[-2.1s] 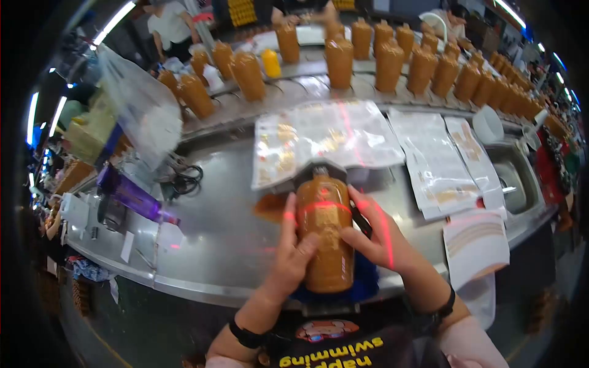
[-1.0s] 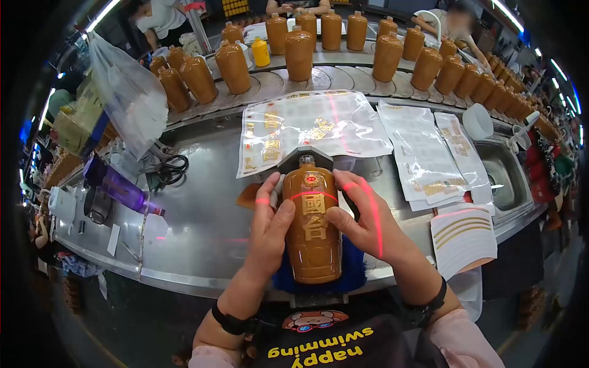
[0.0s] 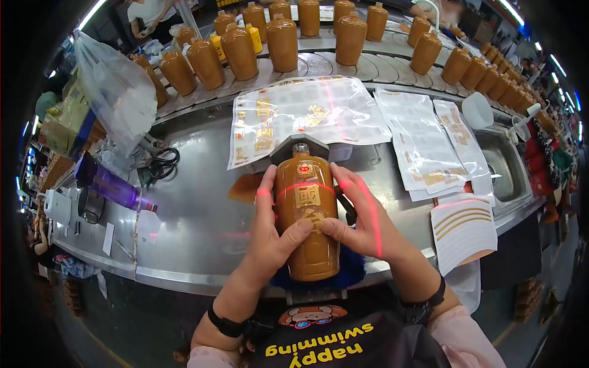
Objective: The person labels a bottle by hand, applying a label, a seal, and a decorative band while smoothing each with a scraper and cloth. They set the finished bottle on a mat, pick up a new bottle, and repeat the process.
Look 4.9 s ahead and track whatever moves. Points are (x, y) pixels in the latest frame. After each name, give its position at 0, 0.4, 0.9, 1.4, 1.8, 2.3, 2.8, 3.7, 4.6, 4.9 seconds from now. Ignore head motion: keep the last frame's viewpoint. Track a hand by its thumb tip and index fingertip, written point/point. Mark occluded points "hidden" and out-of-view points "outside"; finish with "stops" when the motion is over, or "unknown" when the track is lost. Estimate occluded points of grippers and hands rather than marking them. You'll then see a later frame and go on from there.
green scraper: (347, 206) (348, 200) hidden hidden hidden (319, 149) (330, 159) (328, 162) (356, 199) (342, 202)
left hand: (311, 221)/(274, 169) (286, 187)/(279, 163) (297, 162)/(288, 159) (292, 161)/(287, 157) (275, 179)/(271, 157) (300, 214)/(303, 192) (305, 214)/(311, 189) (302, 220)/(304, 179) (311, 245)/(315, 193) (321, 285)/(328, 243)
right hand: (320, 229)/(334, 164) (324, 214)/(336, 163) unknown

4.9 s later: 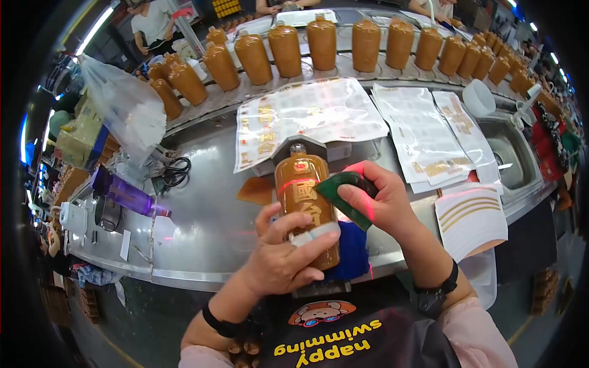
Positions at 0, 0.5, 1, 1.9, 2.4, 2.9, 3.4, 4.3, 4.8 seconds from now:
brown ceramic bottle with gold characters: (306, 207) (307, 211) (308, 209) (306, 210) (298, 202) (308, 209) (305, 208) (320, 208) (315, 211)
green scraper: (346, 196) (332, 177) (338, 173) (347, 168) (327, 200) (358, 204) (335, 231) (395, 218) (439, 190)
left hand: (328, 277)/(334, 236) (286, 183)/(279, 163) (296, 183)/(281, 161) (314, 229)/(321, 194) (328, 284)/(330, 251) (318, 265)/(281, 222) (319, 269)/(281, 228) (330, 271)/(331, 233) (328, 264)/(286, 219)
right hand: (341, 191)/(340, 182) (308, 183)/(321, 148) (311, 187)/(317, 150) (338, 175)/(342, 140) (317, 189)/(315, 178) (359, 194)/(359, 188) (332, 229)/(333, 215) (394, 217)/(396, 200) (478, 172)/(469, 159)

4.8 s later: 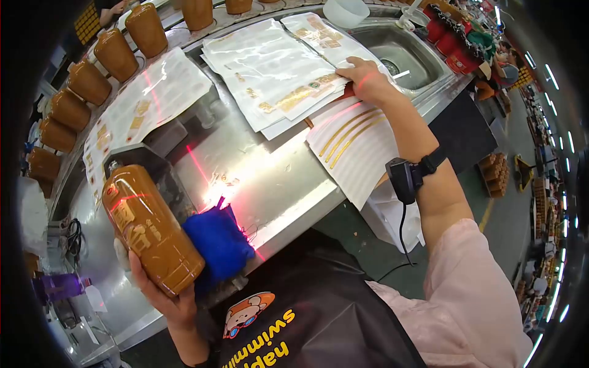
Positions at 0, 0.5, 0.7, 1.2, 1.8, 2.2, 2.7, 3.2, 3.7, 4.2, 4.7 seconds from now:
brown ceramic bottle with gold characters: (150, 225) (152, 228) (152, 228) (152, 228) (152, 228) (152, 228) (149, 226) (148, 226) (151, 236) (157, 222) (157, 215)
green scraper: (243, 135) (297, 62) (319, 37) hidden hidden hidden hidden hidden hidden hidden hidden
gold decorative decal band with green seal: (302, 94) (306, 90) (290, 90) (225, 134) (208, 155) (211, 78) (298, 63) (370, 33) (345, 42) (295, 66) (191, 145)
left hand: (188, 276)/(126, 251) (157, 308)/(108, 257) (146, 230)/(136, 163) (180, 165)/(179, 166) (180, 177)/(177, 171) (134, 157)/(133, 157) (133, 265)/(116, 243) (165, 303)/(137, 250) (184, 300)/(141, 257) (195, 290)/(132, 255) (191, 279)/(126, 258)
right hand: (358, 83)/(341, 72) (352, 69)/(352, 66) (295, 67)/(291, 61) (181, 91)/(173, 94) (186, 129)/(196, 111) (252, 23)/(267, 20) (319, 46)/(324, 45) (383, 25)/(384, 31) (399, 78)/(399, 79) (375, 26)/(378, 21) (201, 105)/(210, 91)

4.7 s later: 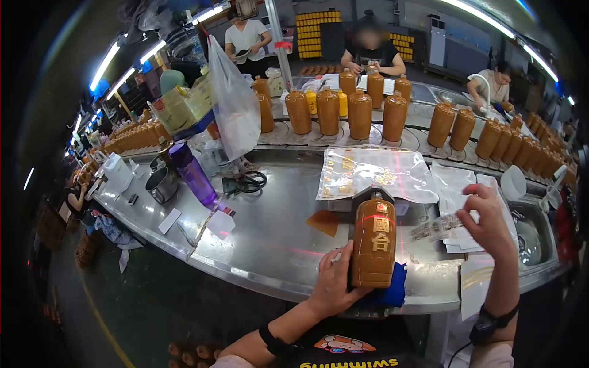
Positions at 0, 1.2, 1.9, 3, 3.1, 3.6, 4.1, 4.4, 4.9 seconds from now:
green scraper: hidden (463, 248) hidden hidden hidden (424, 266) stops
gold decorative decal band with green seal: (436, 226) (427, 269) (434, 267) (379, 276) (379, 277) (378, 271) (379, 265) stops
left hand: (371, 287)/(347, 242) (378, 299)/(392, 265) (390, 278)/(395, 249) (363, 277)/(360, 278) (359, 277)/(356, 278) (363, 263)/(358, 267) (364, 256)/(358, 261) stops
right hand: (462, 216)/(469, 214) (445, 262)/(455, 264) (450, 259)/(460, 262) (405, 271)/(417, 266) (404, 275)/(414, 274) (411, 271)/(412, 275) (410, 264)/(412, 269) stops

